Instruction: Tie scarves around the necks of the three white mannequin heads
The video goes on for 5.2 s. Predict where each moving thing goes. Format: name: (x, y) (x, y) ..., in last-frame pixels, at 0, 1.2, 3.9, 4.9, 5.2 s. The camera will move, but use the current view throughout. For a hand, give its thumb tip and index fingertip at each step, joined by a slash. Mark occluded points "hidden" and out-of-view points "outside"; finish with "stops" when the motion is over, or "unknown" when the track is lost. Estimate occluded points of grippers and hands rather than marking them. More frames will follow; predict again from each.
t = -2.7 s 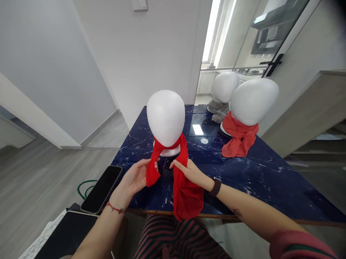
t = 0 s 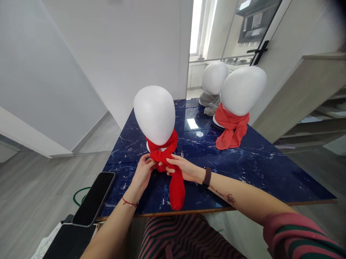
left hand: (158, 160)/(152, 154) (171, 173)/(171, 172) (152, 169)/(153, 167) (144, 139)/(147, 139) (148, 142)/(151, 143)

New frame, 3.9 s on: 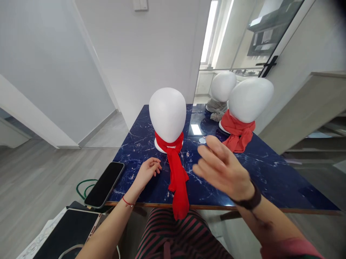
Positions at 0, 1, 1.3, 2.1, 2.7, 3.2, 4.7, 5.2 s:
bright red scarf: (174, 160) (172, 157) (173, 159) (173, 159) (172, 160) (172, 161) (175, 159) (223, 168)
white mannequin head: (168, 118) (168, 118) (168, 118) (168, 118) (168, 118) (168, 118) (167, 116) (248, 107)
left hand: (160, 163)/(160, 161) (153, 136)/(156, 136) (157, 138)/(159, 139) (159, 144)/(158, 146) (158, 143)/(160, 142) (157, 139)/(158, 141) (166, 142)/(161, 133) (236, 189)/(231, 176)

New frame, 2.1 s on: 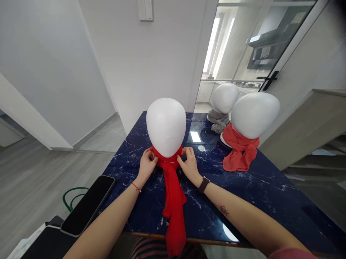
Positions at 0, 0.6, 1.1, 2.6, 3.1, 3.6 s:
bright red scarf: (170, 176) (169, 176) (170, 178) (172, 176) (227, 192) (311, 219)
white mannequin head: (167, 129) (167, 129) (167, 129) (166, 129) (255, 126) hidden
left hand: (156, 157)/(155, 160) (155, 155)/(158, 155) (154, 152)/(155, 153) (164, 157)/(159, 145) (244, 226)/(238, 206) outside/(344, 255)
right hand: (179, 156)/(179, 156) (170, 169)/(169, 170) (183, 153)/(180, 150) (183, 151)/(180, 154) (239, 165)/(234, 163) unknown

